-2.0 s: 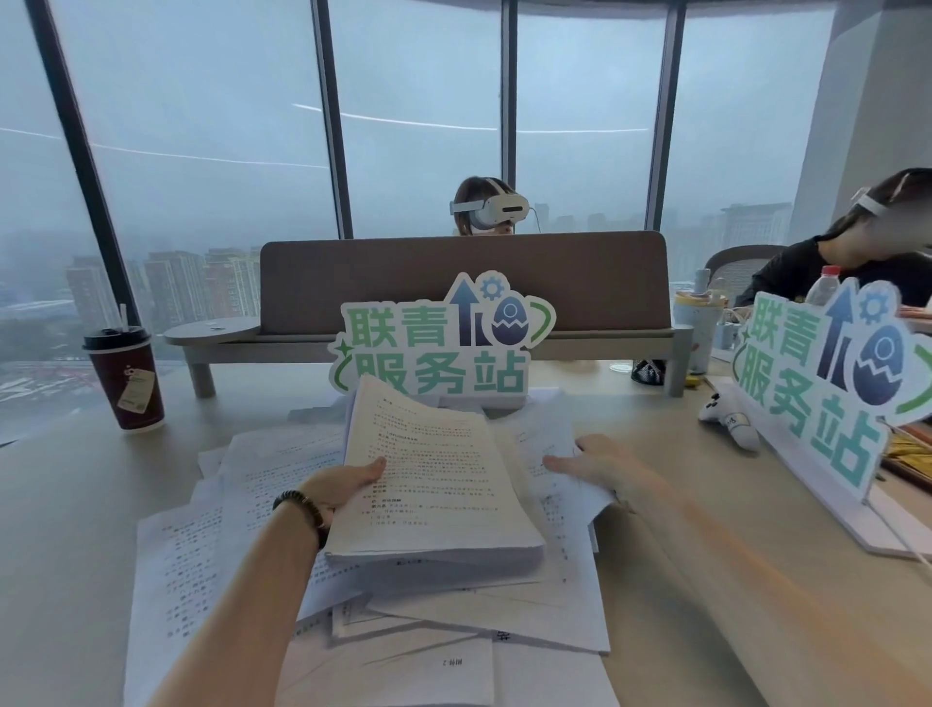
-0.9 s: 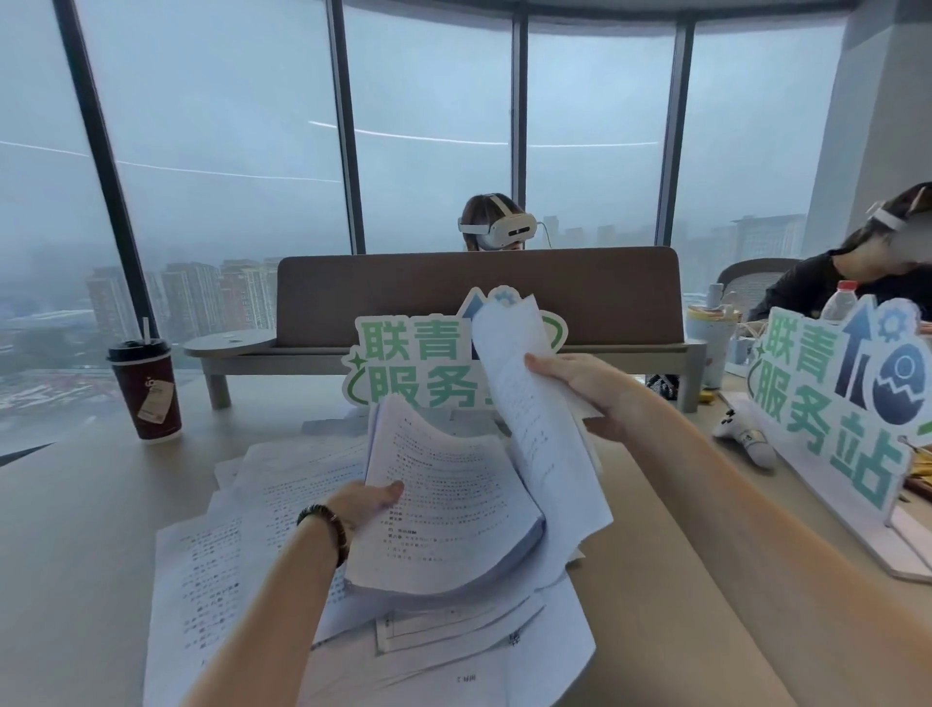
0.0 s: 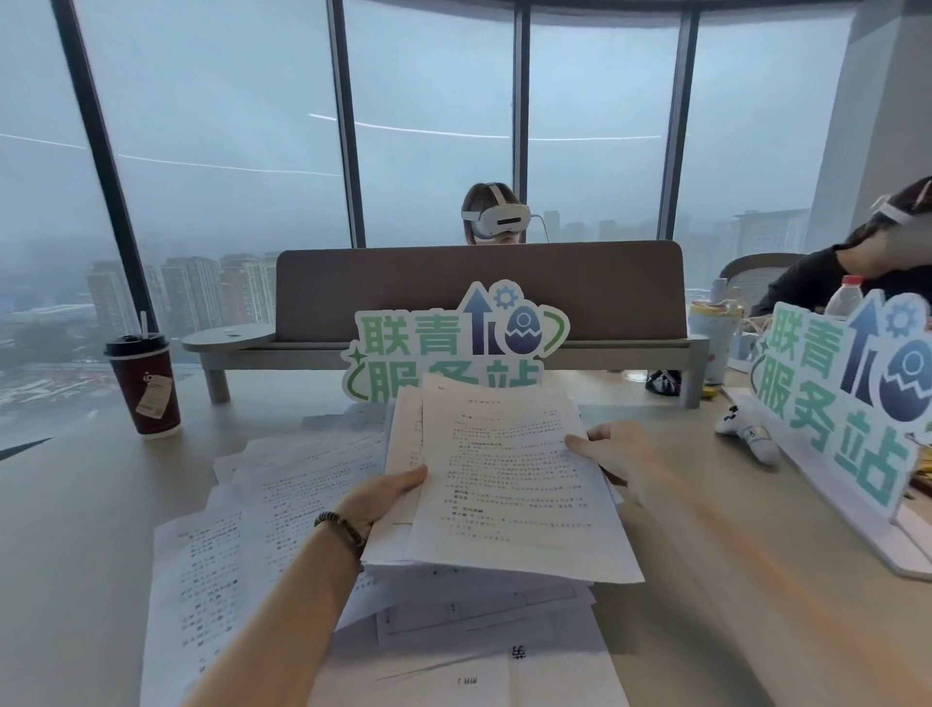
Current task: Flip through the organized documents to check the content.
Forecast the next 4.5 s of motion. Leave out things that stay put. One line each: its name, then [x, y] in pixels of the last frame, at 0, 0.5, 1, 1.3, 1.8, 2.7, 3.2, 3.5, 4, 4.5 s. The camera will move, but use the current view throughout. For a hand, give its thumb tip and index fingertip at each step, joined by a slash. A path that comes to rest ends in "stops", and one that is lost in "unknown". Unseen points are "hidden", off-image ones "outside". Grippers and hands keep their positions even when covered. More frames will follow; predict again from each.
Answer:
thick stack of printed documents: [459, 481] [461, 474] [466, 473] [472, 472] [486, 477] [481, 415] [460, 409] [449, 454] [447, 498] [467, 481]
bunch of printed text pages: [513, 478] [512, 462] [506, 456] [513, 463] hidden hidden hidden hidden hidden hidden
printed pages with a table form: hidden hidden hidden hidden hidden hidden hidden [550, 552] [568, 524] [602, 525]
left hand: [427, 474]/[438, 472] [416, 463]/[425, 463] [422, 460]/[433, 458] [412, 446]/[428, 450] [443, 475]/[448, 470] [435, 426]/[426, 393] [431, 434]/[434, 435] [413, 457]/[414, 458] [413, 496]/[401, 502] [431, 485]/[430, 487]
right hand: [560, 441]/[570, 452] [569, 443]/[577, 459] [557, 447]/[562, 462] [559, 469]/[561, 460] [536, 454]/[529, 458] [542, 394]/[545, 371] [523, 438]/[528, 414] [517, 441]/[509, 446] [546, 479]/[570, 461] [582, 491]/[590, 482]

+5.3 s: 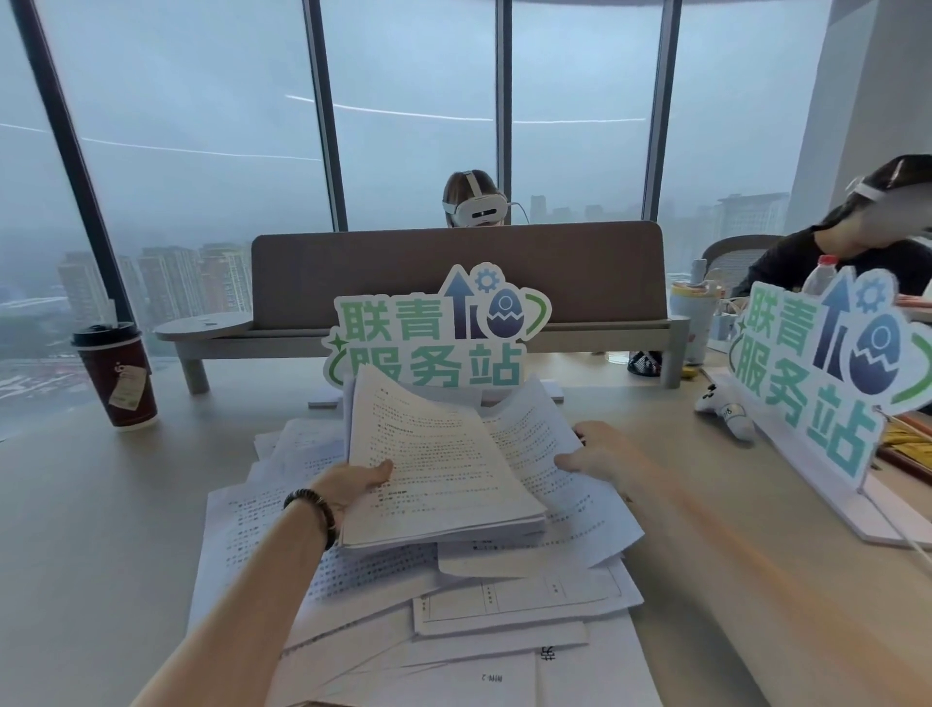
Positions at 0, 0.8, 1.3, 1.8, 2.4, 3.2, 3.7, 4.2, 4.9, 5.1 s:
thick stack of printed documents: [434, 466] [433, 465] [432, 463] [431, 472] [415, 467] [431, 460] [437, 449] [456, 445] [457, 399] [450, 373]
printed pages with a table form: [561, 488] [560, 486] [566, 492] [567, 465] [534, 378] [510, 433] [506, 427] [489, 438] hidden hidden
left hand: [397, 469]/[397, 470] [395, 468]/[395, 469] [390, 462]/[399, 464] [398, 471]/[400, 472] [401, 461]/[398, 471] [419, 466]/[425, 460] [400, 447]/[400, 447] [407, 423]/[412, 443] [409, 422]/[416, 413] [406, 413]/[412, 405]
right hand: [555, 461]/[559, 451] [556, 455]/[563, 447] [555, 456]/[562, 461] [541, 391]/[550, 406] [552, 295]/[535, 309] [561, 414]/[562, 414] [557, 411]/[562, 428] [525, 437]/[528, 429] [518, 396]/[516, 380] [516, 384]/[520, 367]

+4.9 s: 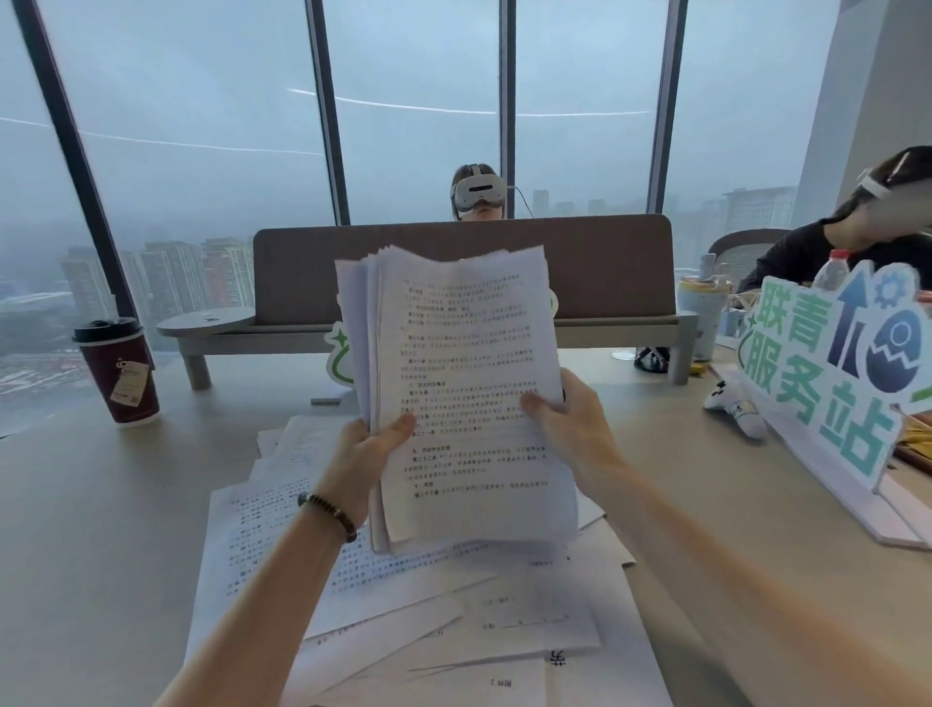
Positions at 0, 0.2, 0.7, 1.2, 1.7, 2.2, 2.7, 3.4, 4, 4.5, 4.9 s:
thick stack of printed documents: [463, 396] [456, 369] [454, 385] [441, 471] [439, 459] [435, 454] [436, 463] [435, 464] [405, 459] [433, 449] [438, 443]
printed pages with a contract cover: hidden hidden hidden [569, 515] [570, 493] [586, 510] [586, 510] [604, 497] [531, 384] [506, 441] [499, 442]
left hand: [414, 419]/[421, 410] [411, 410]/[417, 402] [414, 414]/[416, 419] [395, 467]/[398, 477] [393, 459]/[402, 468] [386, 458]/[397, 461] [391, 465]/[400, 472] [392, 465]/[402, 468] [395, 457]/[398, 471] [427, 459]/[428, 461] [401, 454]/[402, 460]
right hand: [525, 393]/[523, 376] [523, 381]/[528, 363] [514, 414]/[519, 378] [544, 453]/[566, 452] [560, 436]/[582, 463] [569, 469]/[567, 459] [558, 465]/[560, 453] [549, 411]/[554, 421] [530, 280]/[516, 296] [549, 400]/[553, 400] [558, 418]/[565, 419]

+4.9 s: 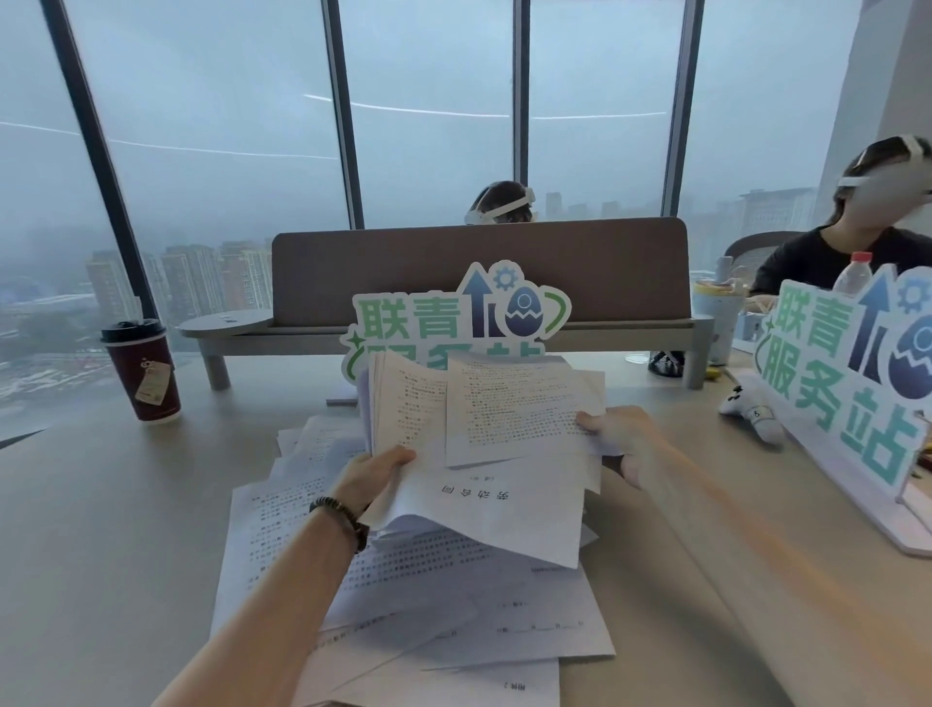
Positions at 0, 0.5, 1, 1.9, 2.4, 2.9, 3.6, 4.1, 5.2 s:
thick stack of printed documents: [451, 445] [454, 450] [469, 440] [489, 417] [472, 376] [476, 389] [440, 438] [440, 484] [448, 471]
bunch of loose printed sheets: hidden hidden hidden [402, 576] [402, 576] [402, 576] [402, 576] [402, 576] [483, 593]
left hand: [416, 455]/[416, 461] [435, 460]/[431, 462] [410, 443]/[408, 452] [443, 440]/[450, 430] [435, 418]/[439, 412] [442, 421]/[446, 412] [398, 436]/[405, 436] [407, 480]/[404, 486] [414, 465]/[419, 471]
right hand: [571, 422]/[578, 422] [593, 414]/[596, 414] [563, 432]/[564, 432] [547, 422]/[551, 389] [536, 408]/[552, 357] [538, 371]/[576, 324] [529, 410]/[526, 409] [538, 476]/[563, 460] [562, 431]/[571, 446]

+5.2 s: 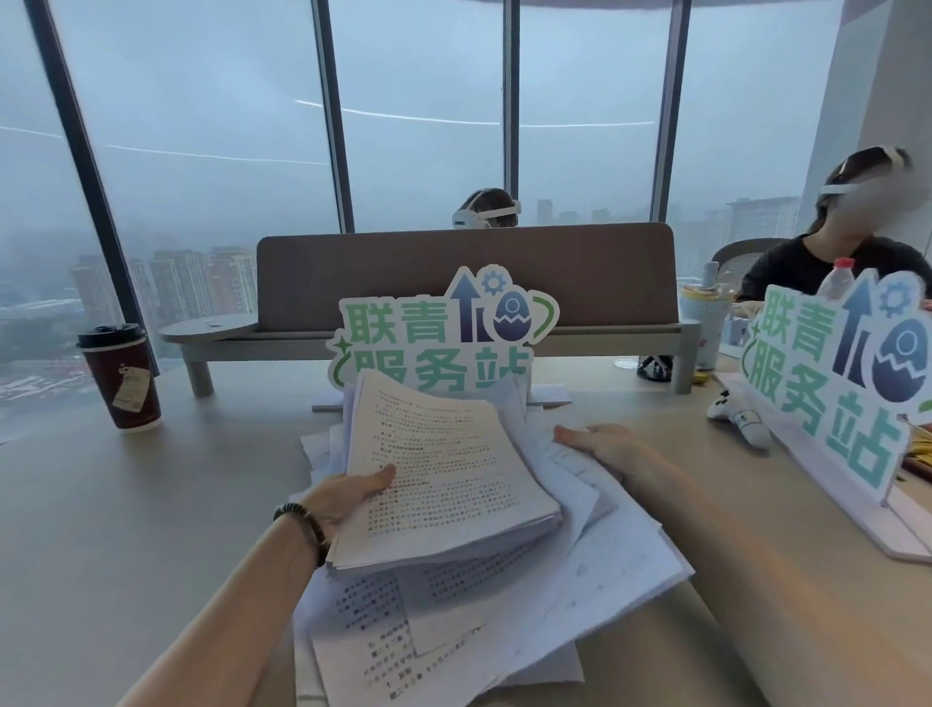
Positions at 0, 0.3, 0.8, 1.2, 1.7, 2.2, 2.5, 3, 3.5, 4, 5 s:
thick stack of printed documents: [434, 478] [437, 481] [423, 471] [427, 474] [435, 497] [434, 486] [425, 484] [427, 478] [427, 477] [440, 479] [454, 486]
printed pages with signature lines: [604, 525] [592, 532] [585, 517] [576, 489] [564, 451] [539, 331] [500, 371] [499, 453] [521, 458] [505, 469] [491, 482]
left hand: [399, 473]/[405, 478] [397, 475]/[401, 481] [383, 466]/[392, 464] [386, 467]/[396, 467] [392, 481]/[401, 488] [394, 474]/[399, 483] [383, 451]/[403, 464] [411, 469]/[423, 471] [400, 458]/[418, 467] [398, 476]/[399, 478] [405, 481]/[403, 489]
right hand: [549, 436]/[559, 451] [565, 481]/[579, 477] [582, 438]/[587, 464] [567, 461]/[571, 463] [539, 386]/[544, 394] [516, 250]/[511, 267] [535, 292]/[533, 306] [545, 431]/[561, 437] [576, 415]/[580, 416] [565, 445]/[572, 451] [547, 465]/[549, 468]

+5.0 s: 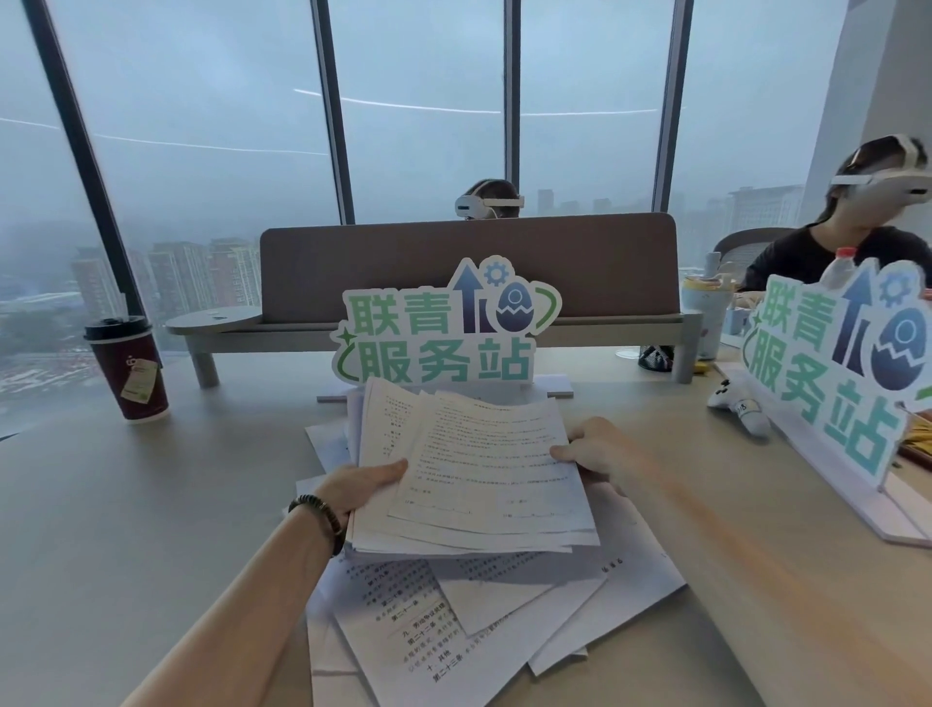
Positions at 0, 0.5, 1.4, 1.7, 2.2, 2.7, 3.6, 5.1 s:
thick stack of printed documents: [459, 474] [464, 465] [462, 482] [452, 480] [454, 389] [451, 386] [432, 475] [423, 459]
bunch of loose printed sheets: [495, 590] [495, 590] [495, 590] [495, 590] [495, 590] [495, 590] [495, 590] [509, 555]
left hand: [411, 469]/[408, 476] [404, 444]/[416, 453] [413, 434]/[417, 446] [408, 486]/[416, 476] [409, 410]/[413, 397] [415, 423]/[420, 414] [392, 465]/[388, 477] [377, 451]/[384, 456]
right hand: [549, 453]/[552, 456] [550, 439]/[547, 432] [531, 459]/[513, 462] [521, 457]/[515, 449] [532, 384]/[530, 361] [515, 386]/[530, 353] [545, 462]/[564, 448] [545, 457]/[541, 463]

